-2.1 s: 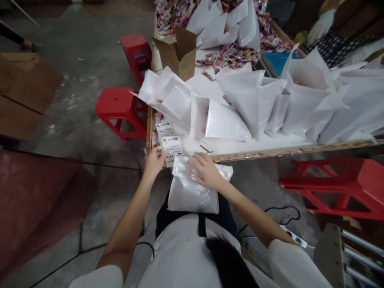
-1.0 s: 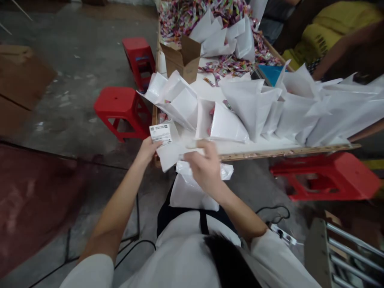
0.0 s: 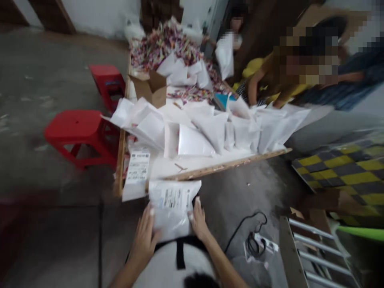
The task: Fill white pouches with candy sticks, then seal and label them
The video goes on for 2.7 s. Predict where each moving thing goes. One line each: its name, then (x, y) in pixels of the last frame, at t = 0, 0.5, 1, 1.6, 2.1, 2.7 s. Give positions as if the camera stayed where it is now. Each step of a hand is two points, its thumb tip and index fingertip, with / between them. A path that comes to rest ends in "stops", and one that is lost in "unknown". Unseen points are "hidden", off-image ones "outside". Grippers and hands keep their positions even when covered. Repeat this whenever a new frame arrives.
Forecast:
white bubble pouch: (189, 142) (189, 142) (189, 142) (179, 153) (167, 208) (173, 196)
printed shipping label: (174, 198) (172, 187) hidden hidden hidden hidden
left hand: (160, 227)/(157, 206) (146, 227)/(145, 214) unknown
right hand: (186, 212)/(190, 195) (211, 191)/(206, 180) (184, 176)/(186, 171) (182, 189)/(176, 185) (179, 182)/(176, 180) (167, 149)/(165, 149)

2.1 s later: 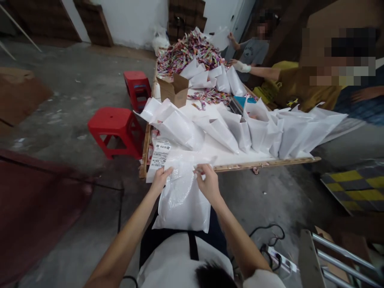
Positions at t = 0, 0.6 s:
white bubble pouch: (183, 194) (189, 183)
left hand: (175, 167)/(175, 168) (173, 161)/(170, 155)
right hand: (196, 171)/(194, 169) (187, 140)/(186, 141)

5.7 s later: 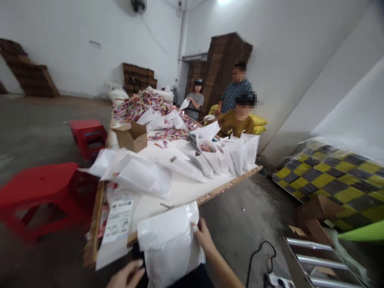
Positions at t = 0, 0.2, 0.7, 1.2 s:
white bubble pouch: (171, 244) (178, 236) (172, 240) (175, 234)
strip of shipping labels: (116, 228) (124, 214) (125, 215) (121, 222)
left hand: (145, 260)/(145, 257) (106, 251)/(105, 250) (116, 226)/(110, 225) (109, 236)/(106, 242)
right hand: (194, 217)/(194, 214) (203, 210)/(206, 206) (157, 217)/(154, 216) (129, 210)/(134, 193)

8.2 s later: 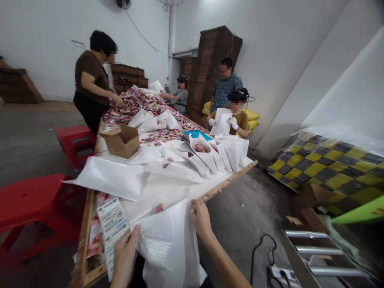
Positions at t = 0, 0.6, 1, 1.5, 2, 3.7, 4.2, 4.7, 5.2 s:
white bubble pouch: (168, 244) (169, 242) (169, 252) (167, 247) (166, 248) (165, 243) (171, 251) (176, 251) (175, 258)
strip of shipping labels: (113, 228) (113, 228) (113, 228) (113, 228) (113, 228) (113, 228) (113, 228) (113, 228) (110, 243)
thin adhesive liner strip: hidden hidden (159, 203) (146, 210) (229, 190) (238, 203) stops
left hand: (142, 225)/(141, 226) (143, 220)/(142, 211) (146, 221)/(143, 215) (143, 215)/(144, 211) (139, 216)/(138, 219) (140, 224)/(138, 226) (148, 232)/(145, 228) (152, 236)/(146, 245) (126, 270)/(120, 275)
right hand: (192, 209)/(188, 207) (138, 217)/(139, 211) (160, 192)/(158, 195) (148, 215)/(146, 210) (245, 173)/(244, 186) (191, 196)/(193, 189) (189, 215)/(193, 214) (171, 244)/(161, 227) (158, 278)/(153, 276)

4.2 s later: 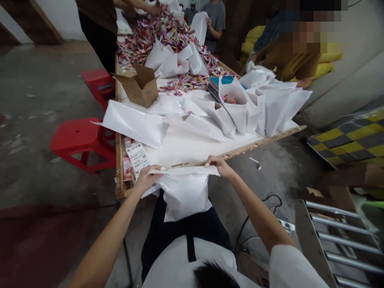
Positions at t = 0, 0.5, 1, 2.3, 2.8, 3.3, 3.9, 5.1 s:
strip of shipping labels: (139, 161) (139, 161) (144, 167) (142, 184) (143, 181) (141, 175) (139, 169) (139, 174)
printed shipping label: hidden hidden (147, 177) (144, 202) (146, 202) (145, 216) (190, 191) hidden
left hand: (165, 174)/(163, 171) (169, 178)/(164, 183) (150, 194)/(147, 195) (136, 183)/(138, 177) (140, 186)/(143, 179) unknown
right hand: (204, 168)/(208, 168) (185, 187)/(176, 172) (174, 204)/(171, 202) (149, 185)/(140, 185) (155, 189)/(143, 186) (150, 208)/(139, 214) (203, 193)/(213, 183) (168, 161)/(168, 147)

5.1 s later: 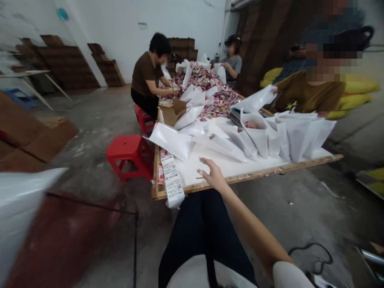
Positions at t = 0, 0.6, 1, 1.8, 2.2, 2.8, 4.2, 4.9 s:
white bubble pouch: (221, 146) (215, 148) (219, 206) (211, 205) (212, 209) (218, 207) (215, 200) (212, 207)
thin adhesive liner strip: hidden hidden hidden hidden (220, 171) (269, 189) hidden hidden
right hand: (198, 169)/(198, 158) (226, 154)/(225, 152) (200, 216)/(194, 204) (235, 179)/(239, 181) (199, 169)/(197, 167) (296, 182)/(286, 180) (229, 183)/(229, 179) (232, 186)/(235, 189)

